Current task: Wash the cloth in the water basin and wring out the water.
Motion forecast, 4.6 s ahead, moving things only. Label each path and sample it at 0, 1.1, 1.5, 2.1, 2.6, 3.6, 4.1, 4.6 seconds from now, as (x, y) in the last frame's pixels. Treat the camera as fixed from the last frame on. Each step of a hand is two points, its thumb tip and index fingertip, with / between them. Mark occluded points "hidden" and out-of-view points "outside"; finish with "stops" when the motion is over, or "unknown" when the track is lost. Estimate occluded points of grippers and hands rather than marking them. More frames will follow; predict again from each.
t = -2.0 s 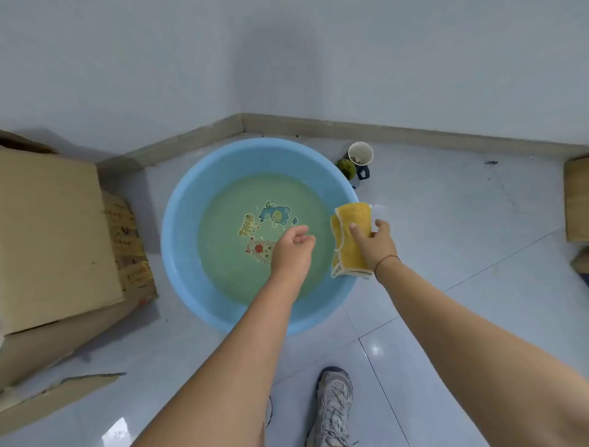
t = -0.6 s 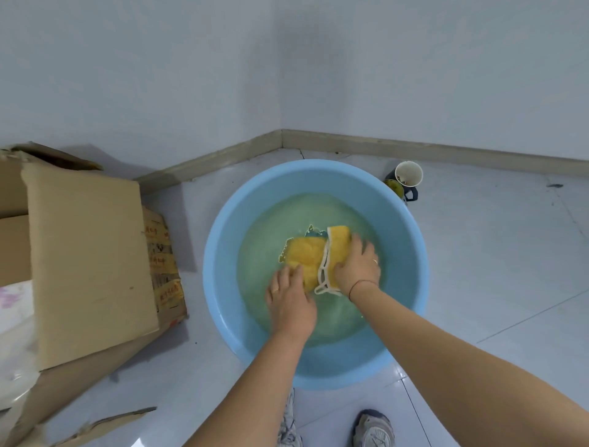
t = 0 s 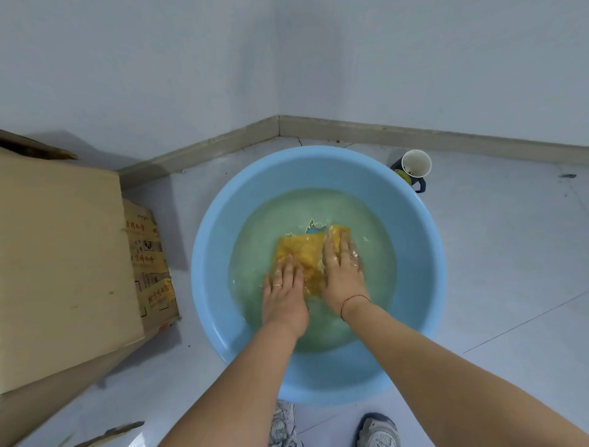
yellow cloth: (311, 256) (322, 272) (315, 267) (330, 279) (343, 280) (330, 255) (330, 254) (333, 243)
left hand: (300, 296)/(296, 257) (306, 259)/(290, 256) (313, 262)/(285, 254) (322, 265)/(337, 258) (369, 250)/(360, 259) (325, 269)/(328, 275) (327, 273)/(319, 268) (309, 205)/(322, 210)
right hand: (326, 269)/(330, 233) (358, 240)/(359, 247) (331, 271)/(340, 261) (347, 249)/(338, 253) (320, 238)/(307, 227) (322, 231)/(326, 242) (322, 228)/(321, 239) (377, 231)/(360, 187)

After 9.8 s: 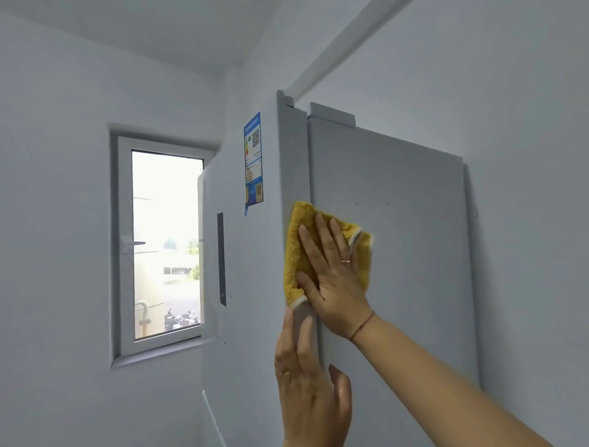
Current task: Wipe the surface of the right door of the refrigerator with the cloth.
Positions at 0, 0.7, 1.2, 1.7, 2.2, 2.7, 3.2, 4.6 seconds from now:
yellow cloth: (324, 251) (351, 160) (405, 171) (446, 178) (450, 188) (389, 198) (357, 265) (459, 250)
left hand: (335, 369)/(310, 310) (352, 331)/(348, 285) (385, 310)/(377, 273) (387, 315)/(377, 274) (387, 316)/(376, 277) (352, 318)/(344, 273) (342, 306)/(320, 275) (378, 318)/(366, 279)
right hand: (296, 265)/(303, 222) (330, 169)/(332, 131) (386, 177)/(386, 146) (432, 177)/(433, 155) (438, 181)/(446, 165) (368, 197)/(374, 169) (334, 292)/(329, 252) (447, 248)/(451, 230)

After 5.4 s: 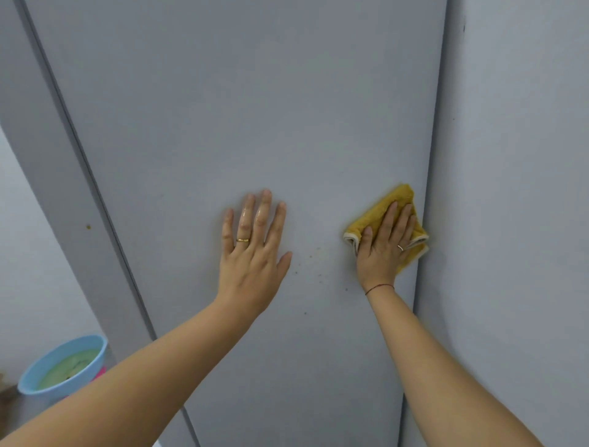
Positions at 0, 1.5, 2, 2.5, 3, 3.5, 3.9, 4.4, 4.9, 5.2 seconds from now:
yellow cloth: (388, 229) (402, 165) (358, 287) (233, 238) (79, 189) outside outside (40, 63) (107, 210) (141, 273)
left hand: (283, 247)/(274, 201) (251, 270)/(242, 226) (228, 299)/(217, 256) (148, 315)/(126, 266) (107, 317)/(61, 270) (93, 260)/(53, 208) (95, 253)/(40, 197) (129, 279)/(57, 227) (148, 333)/(87, 285) (160, 360)/(95, 319)
right hand: (370, 223)/(395, 206) (381, 152)/(411, 136) (346, 271)/(372, 265) (199, 228)/(237, 204) (26, 206)/(25, 156) outside outside outside (58, 236)/(62, 187) (100, 293)/(96, 249)

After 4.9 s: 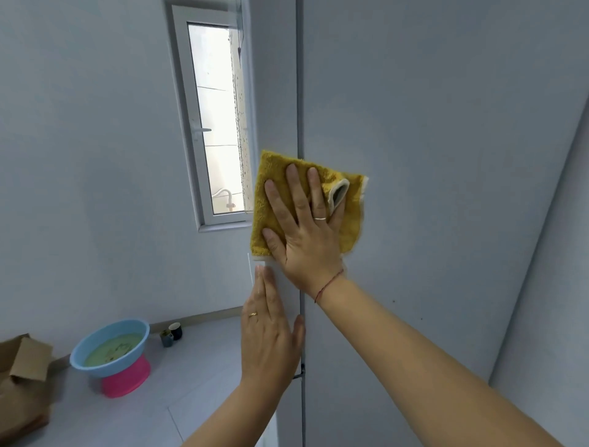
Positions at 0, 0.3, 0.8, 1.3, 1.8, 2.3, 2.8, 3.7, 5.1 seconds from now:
yellow cloth: (306, 205) (317, 262) (324, 310) (326, 346) (340, 339) (400, 327) (467, 324) (365, 396) (467, 395)
left hand: (301, 318)/(264, 268) (302, 343)/(264, 299) (307, 357)/(270, 331) (317, 393)/(279, 374) (323, 391)/(286, 370) (344, 370)/(321, 336) (346, 366)/(322, 332) (329, 363)/(320, 336) (353, 382)/(346, 356)
right hand: (264, 223)/(272, 181) (279, 276)/(285, 237) (290, 322)/(295, 288) (295, 361)/(300, 329) (306, 355)/(310, 318) (368, 335)/(380, 302) (444, 322)/(467, 289) (333, 411)/(338, 381) (457, 385)/(479, 370)

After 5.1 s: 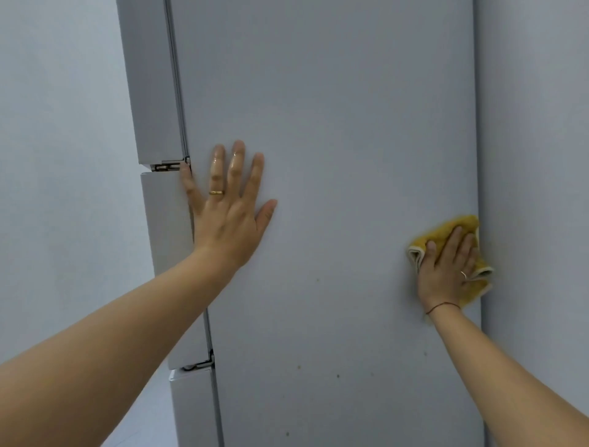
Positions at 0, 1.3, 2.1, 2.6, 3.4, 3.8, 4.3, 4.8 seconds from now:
yellow cloth: (451, 263) (386, 233) (265, 211) (222, 235) outside outside (252, 432) outside
left hand: (270, 199)/(255, 157) (289, 304)/(282, 258) (233, 332)/(220, 292) (171, 330)/(153, 291) (221, 418)/(172, 372) outside/(188, 413) outside/(192, 404) outside/(191, 406)
right hand: (431, 243)/(459, 230) (354, 223)/(383, 195) (221, 230)/(231, 188) (177, 260)/(179, 215) outside outside outside/(209, 420) outside

